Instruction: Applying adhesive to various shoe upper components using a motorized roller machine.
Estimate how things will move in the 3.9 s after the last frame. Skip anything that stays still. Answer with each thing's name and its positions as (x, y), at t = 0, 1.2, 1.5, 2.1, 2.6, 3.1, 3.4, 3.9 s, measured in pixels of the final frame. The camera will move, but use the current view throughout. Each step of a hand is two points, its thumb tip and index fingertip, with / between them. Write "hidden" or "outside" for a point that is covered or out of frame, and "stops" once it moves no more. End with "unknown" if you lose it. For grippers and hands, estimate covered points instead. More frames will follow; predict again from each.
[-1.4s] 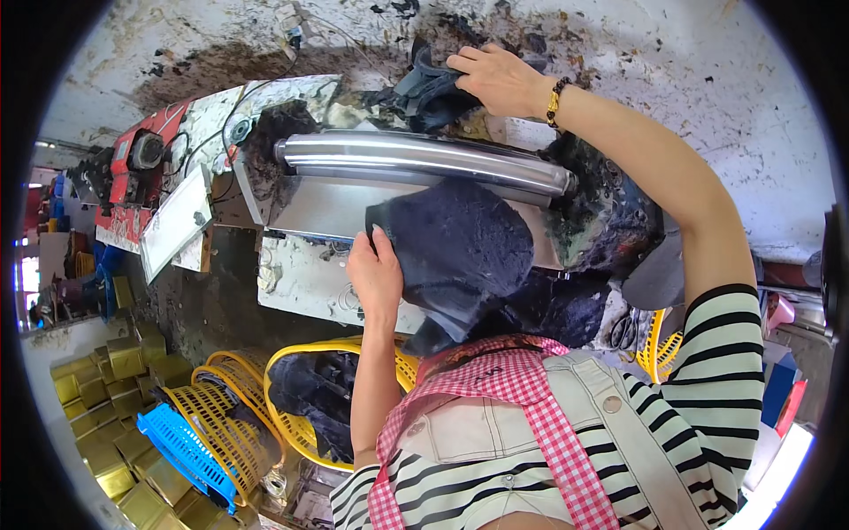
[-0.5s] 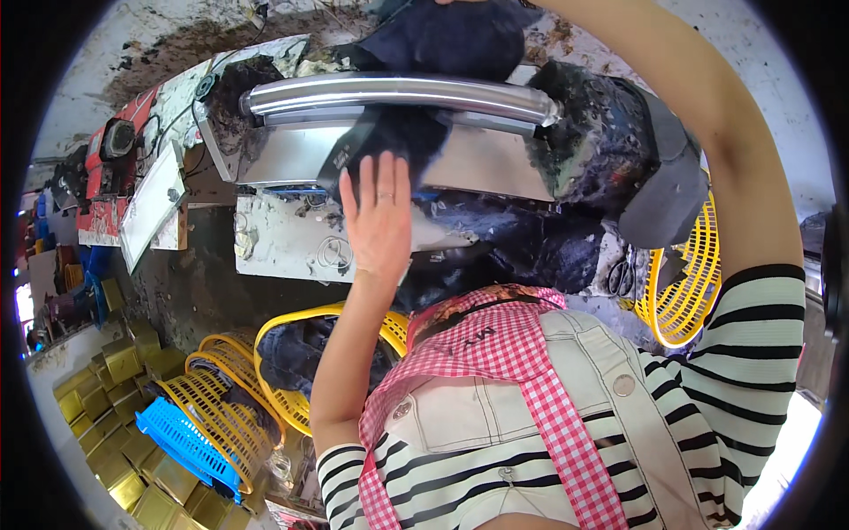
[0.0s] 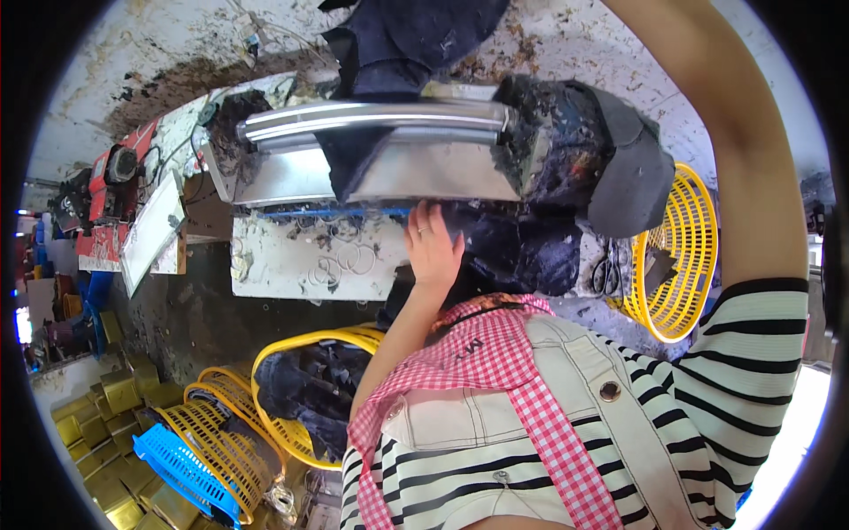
dark fleece-lined shoe upper piece: (337, 5) (719, 172) (663, 249) hidden hidden hidden hidden hidden
dark fleece-lined shoe upper piece: (391, 64) (721, 196) (671, 261) hidden hidden hidden hidden hidden
dark fleece-lined shoe upper piece: (501, 249) (533, 252) (548, 245) (391, 226) (374, 221) (377, 222) (386, 209) (390, 148)
left hand: (459, 235)/(436, 205) (463, 271)/(450, 243) (484, 273)/(476, 263) (357, 238)/(361, 251) (342, 224)/(354, 255) (352, 228)/(364, 258) (357, 209)/(357, 224) (427, 198)/(373, 183)
right hand: outside (727, 222)/(728, 210) (658, 278)/(659, 269) (433, 153)/(419, 117) (312, 119)/(345, 103) (307, 149)/(300, 131) (372, 136)/(371, 97) (370, 87)/(381, 72)

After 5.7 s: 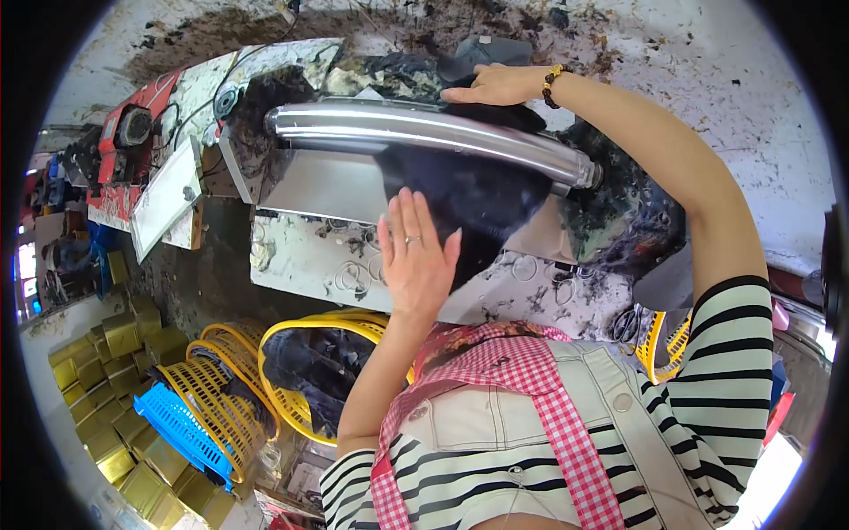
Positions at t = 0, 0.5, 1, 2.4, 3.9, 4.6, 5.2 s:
dark fleece-lined shoe upper piece: (483, 57) (434, 41) outside (675, 306) hidden hidden hidden
dark fleece-lined shoe upper piece: (464, 199) (479, 134) (516, 101) (678, 320) hidden hidden hidden
stack of dark fleece shoe pieces: (332, 382) (332, 382) (332, 382) hidden (367, 363) (368, 361) (367, 368)
left hand: (450, 232)/(414, 195) (466, 236)/(431, 204) (461, 271)/(455, 244) (399, 291)/(388, 263) (376, 367)/(374, 373) (375, 371)/(367, 367) (364, 375)/(370, 374)
right hand: (449, 103)/(484, 97) (482, 60)/(496, 35) (528, 1)/outside (654, 340)/(656, 330) (393, 340)/(410, 345) (402, 340)/(399, 350) (384, 347)/(384, 358)

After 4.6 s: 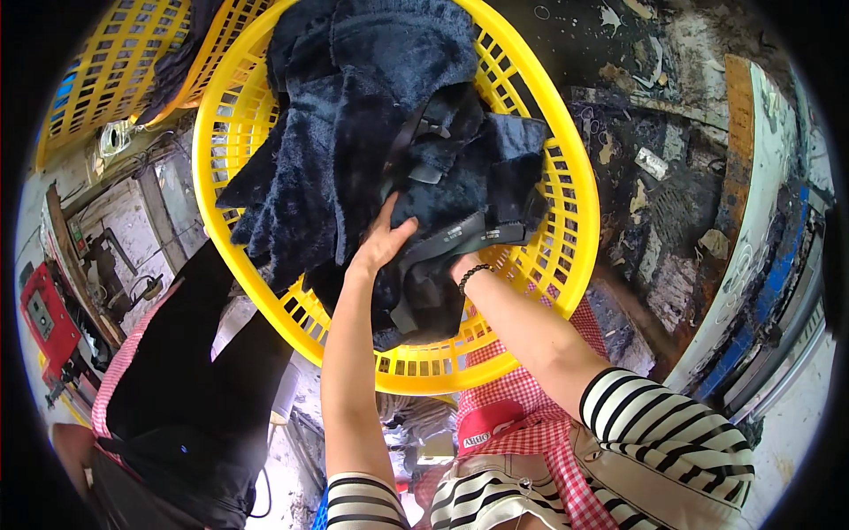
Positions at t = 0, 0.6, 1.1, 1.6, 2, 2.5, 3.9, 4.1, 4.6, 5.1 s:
stack of dark fleece shoe pieces: (451, 212) (452, 228) (649, 240) (654, 357) (668, 376) (666, 392) stops
dark fleece-lined shoe upper piece: hidden hidden hidden hidden hidden (700, 451) (754, 361) (757, 384) (792, 367) hidden
left hand: (415, 220)/(392, 191) (416, 216)/(393, 208) (650, 343)/(568, 285) (689, 393)/(667, 390) (690, 373)/(644, 376) (680, 462)/(689, 458) (744, 355)/(740, 348) (761, 370)/(766, 351) (726, 398)/(747, 396) (701, 418)/(712, 406)
right hand: (460, 221)/(433, 218) (447, 205)/(420, 210) (677, 173)/(653, 180) (674, 392)/(660, 383) (690, 470)/(721, 449) (669, 481)/(703, 472) (791, 381)/(813, 355) (806, 326)/(798, 302) unknown

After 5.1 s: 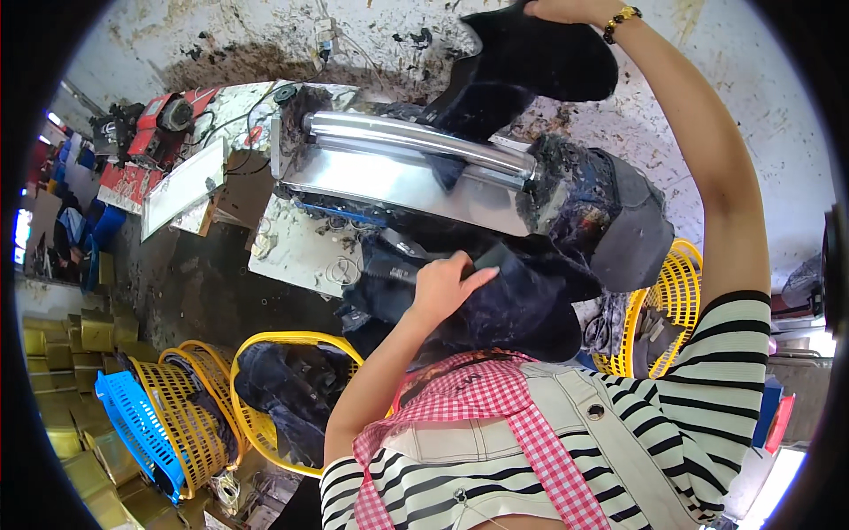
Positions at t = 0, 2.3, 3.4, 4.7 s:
dark fleece-lined shoe upper piece: (511, 69) (656, 311) hidden hidden
dark fleece-lined shoe upper piece: (491, 294) (401, 222) (454, 281) (447, 222)
left hand: (480, 278)/(463, 269) (355, 202)/(343, 193) (429, 294)/(423, 274) (417, 209)/(396, 193)
right hand: (523, 9)/(508, 2) (646, 340)/(648, 331) (343, 115)/(363, 121) (453, 156)/(454, 146)

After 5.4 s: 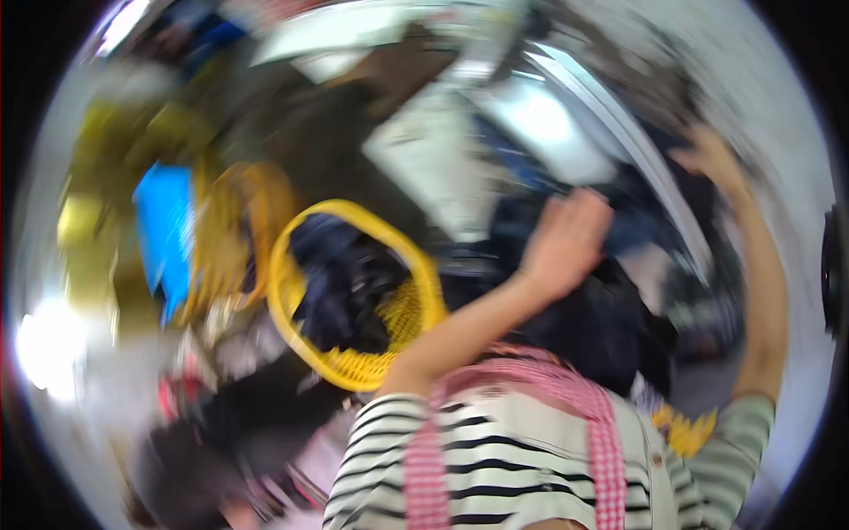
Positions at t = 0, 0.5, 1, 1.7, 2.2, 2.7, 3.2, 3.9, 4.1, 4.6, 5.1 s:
dark fleece-lined shoe upper piece: (634, 212) (700, 162) (727, 144) (703, 137) (673, 137) (703, 136) (695, 150) (722, 103) (680, 102) (678, 113) (793, 349)
dark fleece-lined shoe upper piece: hidden hidden (602, 349) (616, 253) (629, 250) (629, 262) (638, 232) (672, 164) (699, 161) (742, 163) (782, 381)
dark fleece-lined shoe upper piece: hidden hidden hidden (581, 335) (581, 335) (581, 335) (581, 335) (591, 333) (593, 336) (593, 291) (569, 312)
left hand: (603, 251)/(607, 212) (616, 328)/(626, 297) (593, 334)/(589, 322) (603, 214)/(600, 194) (602, 220)/(619, 201) (623, 257)/(640, 233) (610, 239)/(608, 195) (625, 354)/(638, 316) (626, 367)/(622, 345) (582, 242)/(578, 242) (551, 284)/(563, 264)
right hand: (686, 159)/(687, 144) (769, 132)/(770, 113) (776, 123)/(788, 122) (748, 136)/(748, 136) (677, 139)/(697, 149) (756, 147)/(763, 148) (671, 174)/(688, 193) (745, 138)/(756, 130) (769, 146)/(778, 135) (798, 168)/(806, 171) (795, 417)/(797, 419)

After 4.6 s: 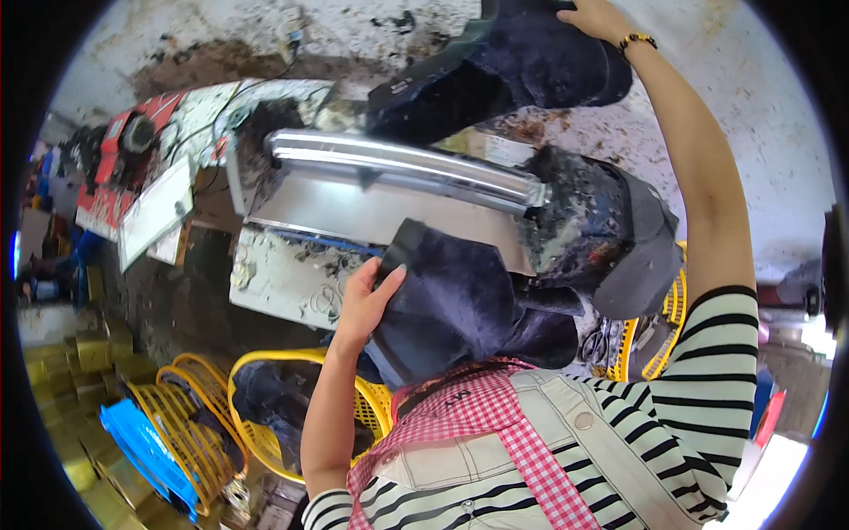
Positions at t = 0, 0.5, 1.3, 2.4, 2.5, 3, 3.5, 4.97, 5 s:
dark fleece-lined shoe upper piece: (424, 86) (698, 152) hidden hidden hidden hidden hidden hidden hidden
dark fleece-lined shoe upper piece: (511, 69) (713, 183) hidden hidden hidden hidden hidden hidden hidden
dark fleece-lined shoe upper piece: (444, 298) (467, 323) (504, 337) (417, 283) stops
steel feed plate: (391, 216) (391, 216) (391, 216) (388, 251) (386, 254) (382, 253) (384, 248) (379, 216) (379, 216)
left hand: (403, 270)/(403, 271) (413, 318)/(414, 293) (466, 297)/(456, 287) (408, 267)/(412, 272) (407, 271)/(412, 274) (410, 274)/(416, 277) (410, 273)/(414, 276) (364, 294)/(368, 292) (355, 290)/(360, 294)
right hand: (562, 17)/(575, 10) (754, 191)/(758, 189) (648, 298)/(651, 282) (466, 286)/(454, 245) (457, 289)/(453, 243) (415, 249)/(441, 213) (429, 250)/(457, 216) (413, 304)/(387, 256) (415, 297)/(391, 249)

